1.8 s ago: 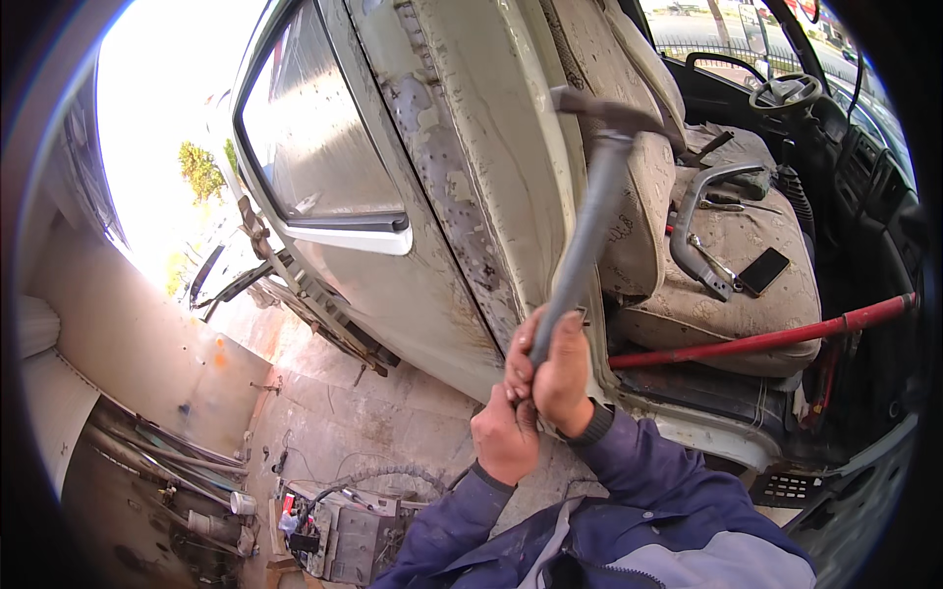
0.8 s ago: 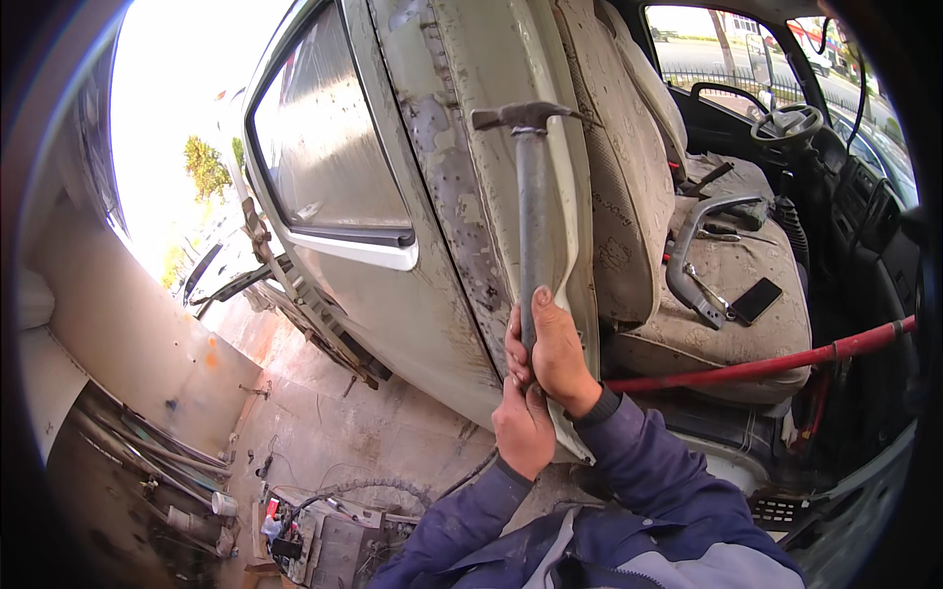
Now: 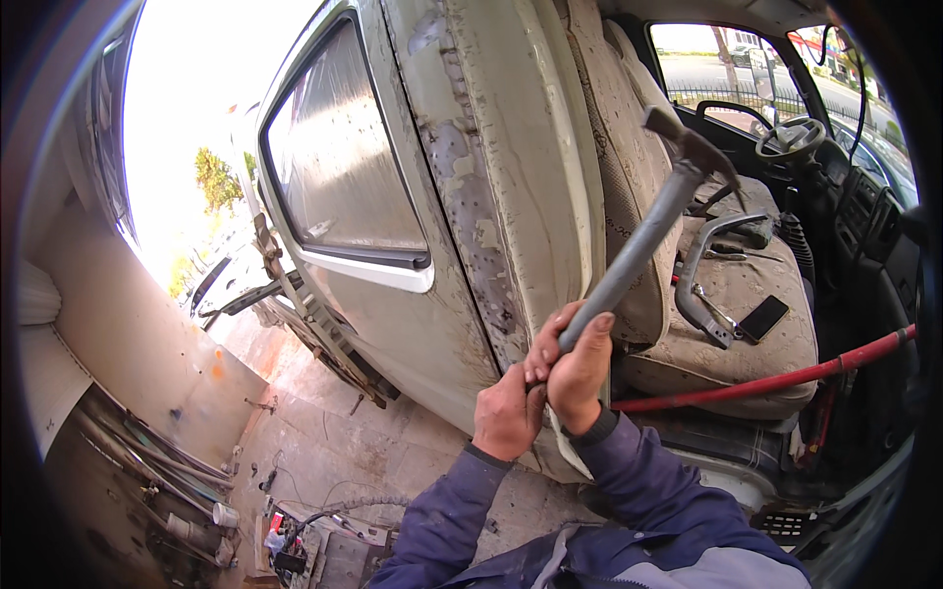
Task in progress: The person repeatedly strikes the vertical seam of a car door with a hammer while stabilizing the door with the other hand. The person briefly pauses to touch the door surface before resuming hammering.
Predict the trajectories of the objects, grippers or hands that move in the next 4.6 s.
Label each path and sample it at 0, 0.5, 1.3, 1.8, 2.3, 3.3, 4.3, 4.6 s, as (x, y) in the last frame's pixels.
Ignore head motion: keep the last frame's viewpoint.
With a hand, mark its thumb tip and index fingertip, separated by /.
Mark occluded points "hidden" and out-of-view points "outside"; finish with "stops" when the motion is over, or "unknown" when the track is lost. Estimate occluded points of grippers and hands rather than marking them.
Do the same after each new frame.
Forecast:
hammer with long gray metal handle: (626, 265) (583, 253) (637, 261) (527, 241) (537, 228) (639, 209) (525, 188) (622, 179)
left hand: (548, 377)/(537, 372) (545, 388)/(534, 380) (555, 382)/(544, 374) (539, 369)/(529, 359) (551, 363)/(540, 348) (564, 352)/(549, 350) (528, 325)/(522, 312) (549, 323)/(534, 318)
right hand: (582, 299)/(544, 320) (570, 309)/(536, 335) (600, 303)/(558, 321) (548, 289)/(525, 325) (550, 271)/(528, 310) (629, 254)/(575, 282) (527, 224)/(508, 272) (624, 219)/(564, 248)

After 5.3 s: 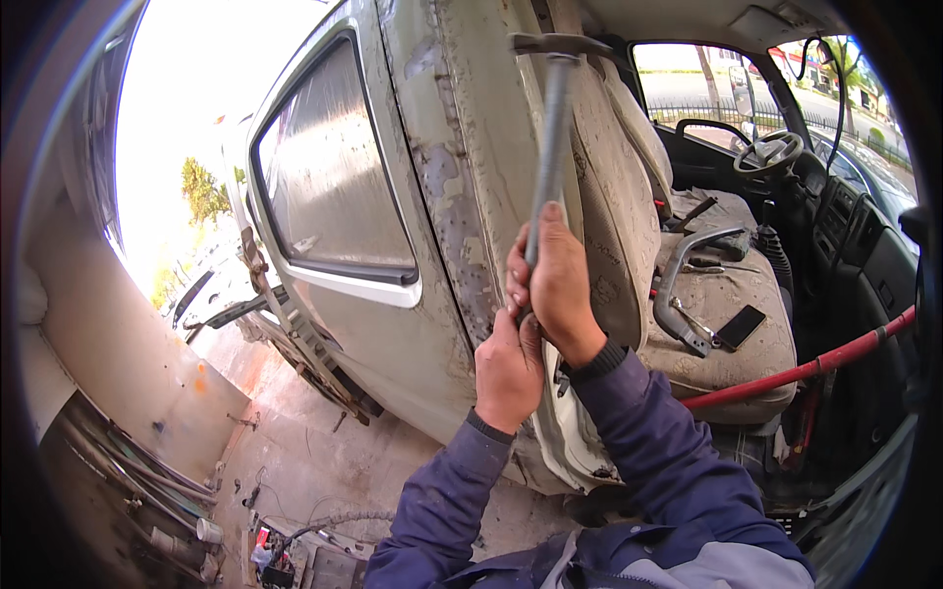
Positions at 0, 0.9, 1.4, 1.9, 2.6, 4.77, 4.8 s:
hammer with long gray metal handle: (550, 169) (586, 145) (575, 142) (530, 159) (519, 147) (547, 101) (538, 107)
left hand: (535, 315)/(524, 310) (537, 301)/(523, 293) (523, 289)/(513, 279) (521, 307)/(508, 288) (495, 267)/(451, 224) (496, 276)/(454, 227) (495, 276)/(454, 227)
right hand: (555, 205)/(523, 248) (593, 187)/(545, 222) (560, 171)/(522, 216) (534, 208)/(502, 236) (532, 159)/(514, 197) (541, 85)/(513, 121) (548, 81)/(519, 116)

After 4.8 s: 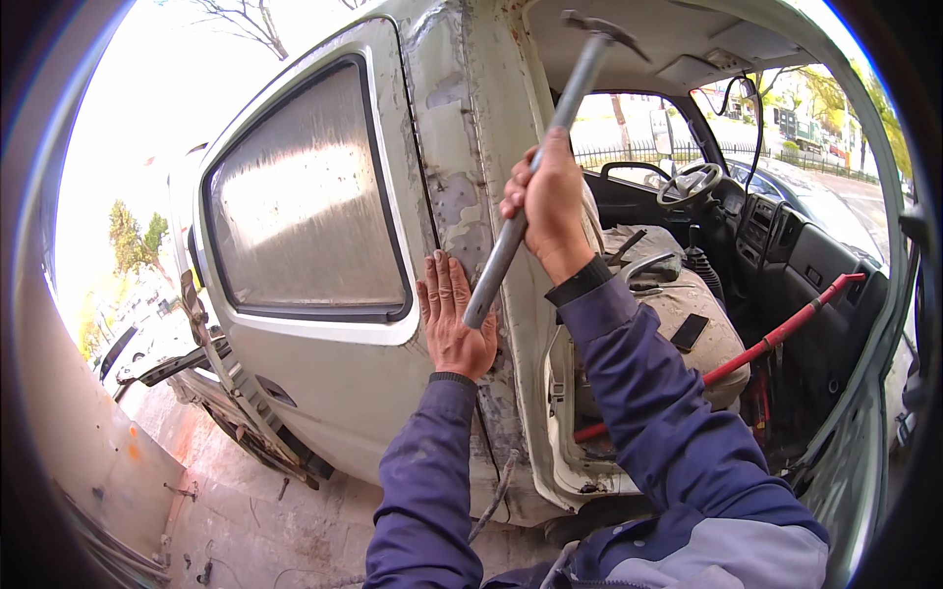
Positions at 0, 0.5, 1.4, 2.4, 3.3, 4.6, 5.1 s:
hammer with long gray metal handle: (550, 147) (527, 146) (508, 133) (403, 213) (521, 129) (552, 113) (585, 114)
right hand: (562, 126)/(530, 155) (528, 125)/(514, 162) (516, 111)/(502, 149) (391, 208)/(414, 235) (530, 95)/(510, 129) (565, 76)/(542, 106) (610, 85)/(577, 107)

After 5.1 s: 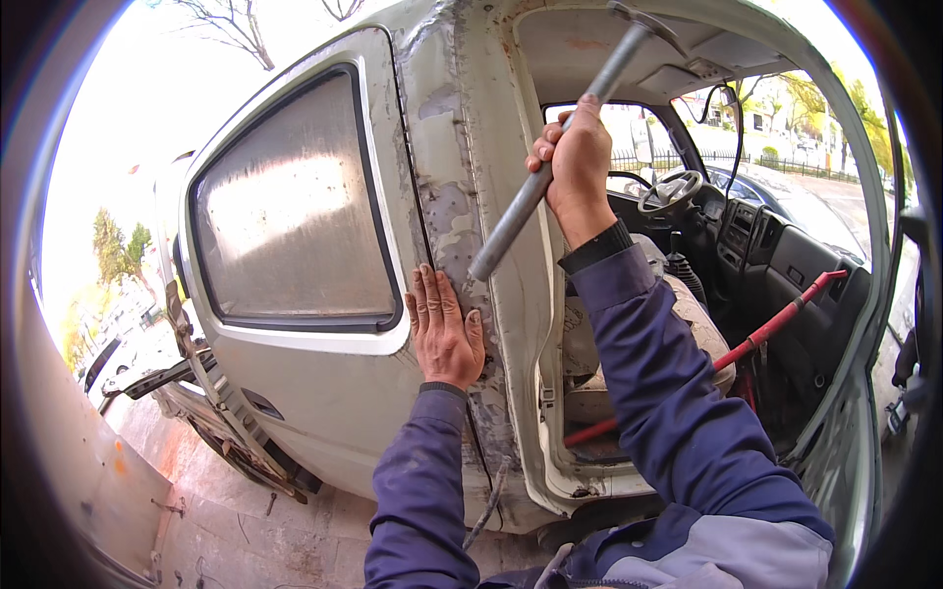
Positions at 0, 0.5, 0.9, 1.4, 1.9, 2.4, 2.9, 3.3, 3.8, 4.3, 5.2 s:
hammer with long gray metal handle: (573, 125) (583, 130) (586, 139) (554, 170) (507, 204) (457, 261) (513, 221) (542, 234) (521, 231) (526, 244) (533, 441)
right hand: (597, 97)/(566, 119) (598, 99)/(566, 119) (599, 113)/(569, 135) (562, 149)/(538, 180) (526, 187)/(509, 223) (461, 265)/(461, 285) (537, 207)/(520, 241) (547, 206)/(529, 240) (521, 229)/(505, 267) (527, 248)/(512, 282) (536, 489)/(547, 472)

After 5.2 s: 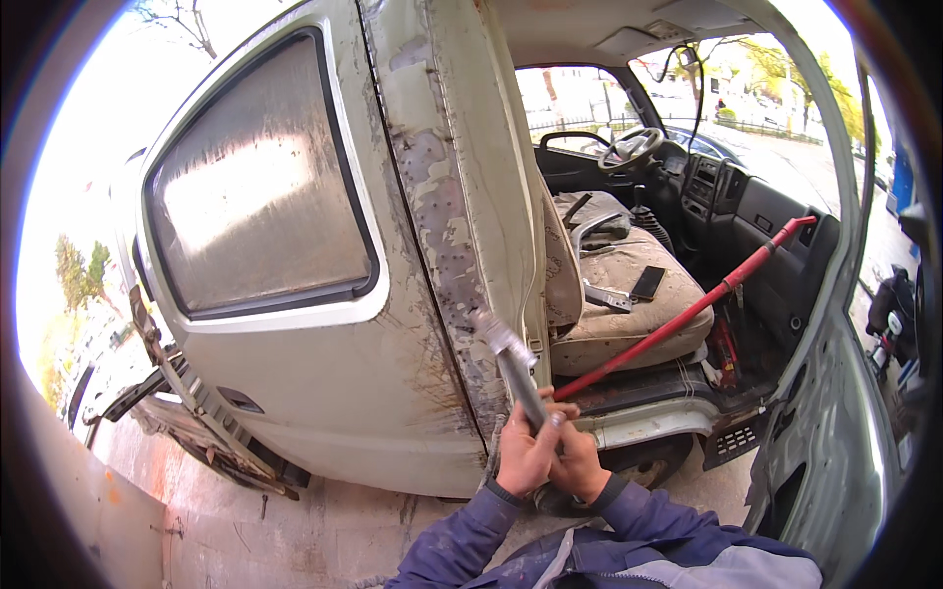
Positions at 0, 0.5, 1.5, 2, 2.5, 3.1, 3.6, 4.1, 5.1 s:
hammer with long gray metal handle: (528, 395) (431, 500) (508, 521) (624, 582) outside outside outside outside outside
gray-green truck front door: (834, 405) (807, 515) (687, 384) (694, 359) (691, 334) stops
left hand: (556, 418)/(550, 393) (448, 495)/(445, 500) (507, 545)/(510, 529) (575, 313)/(580, 257) (575, 263)/(571, 214) stops
right hand: (537, 444)/(545, 426) (482, 545)/(497, 546) (489, 555)/(499, 539) (625, 575)/(624, 573) outside outside outside outside outside

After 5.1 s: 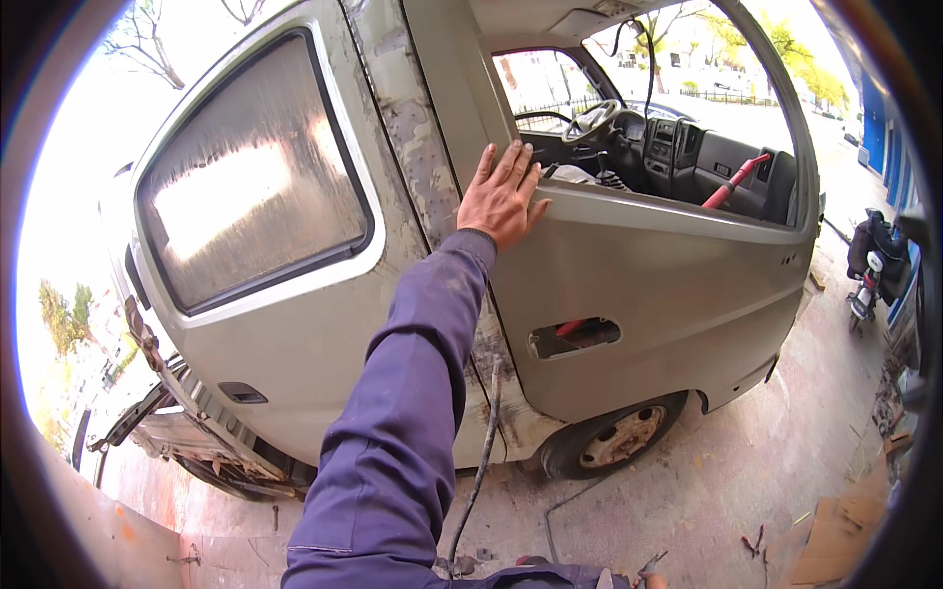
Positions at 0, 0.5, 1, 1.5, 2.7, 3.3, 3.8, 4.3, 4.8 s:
hammer with long gray metal handle: (647, 573) (646, 569) (645, 568) (644, 571) (631, 582) outside outside outside outside
right hand: (639, 571)/(636, 573) (636, 561)/(633, 563) (633, 561)/(630, 563) (632, 567)/(629, 568) (630, 576)/(623, 578) outside outside outside outside

